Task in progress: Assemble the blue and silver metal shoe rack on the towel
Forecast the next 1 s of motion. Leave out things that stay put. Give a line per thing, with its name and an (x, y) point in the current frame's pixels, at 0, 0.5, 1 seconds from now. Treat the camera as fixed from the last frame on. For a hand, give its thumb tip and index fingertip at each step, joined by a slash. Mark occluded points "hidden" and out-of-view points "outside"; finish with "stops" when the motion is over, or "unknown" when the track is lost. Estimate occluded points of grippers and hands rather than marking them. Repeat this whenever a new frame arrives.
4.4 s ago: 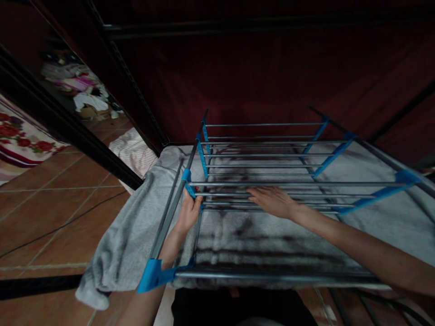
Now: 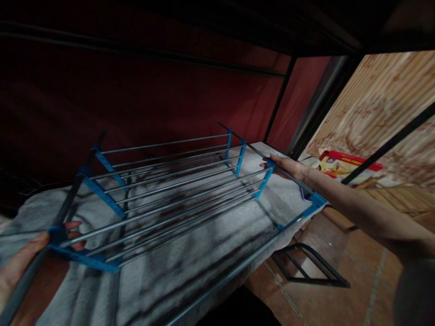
right hand: (270, 157)/(264, 161) (277, 164)/(269, 171) (261, 192)/(257, 190)

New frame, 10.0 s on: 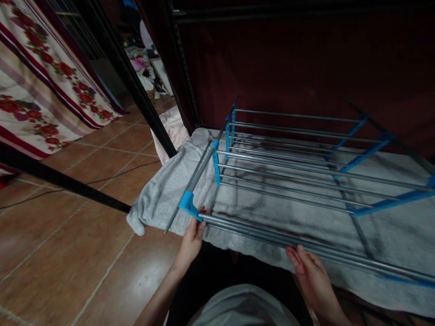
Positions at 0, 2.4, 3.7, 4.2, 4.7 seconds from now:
blue and silver shoe rack: (282, 181) (298, 180) (289, 175) stops
right hand: (300, 252)/(299, 253) (318, 246)/(313, 249) (403, 272)/(406, 265) (402, 272)/(403, 266) (370, 279)/(376, 276)

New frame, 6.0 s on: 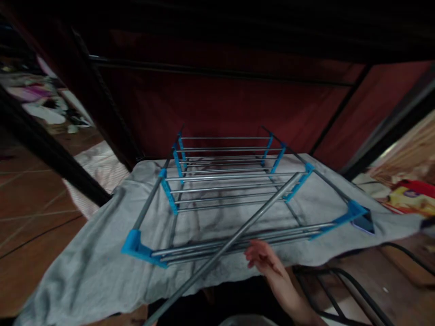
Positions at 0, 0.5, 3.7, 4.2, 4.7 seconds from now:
silver metal rod: (157, 239) (256, 259) hidden (281, 260) (282, 260)
right hand: (256, 260)/(250, 246) (289, 236)/(285, 240) unknown

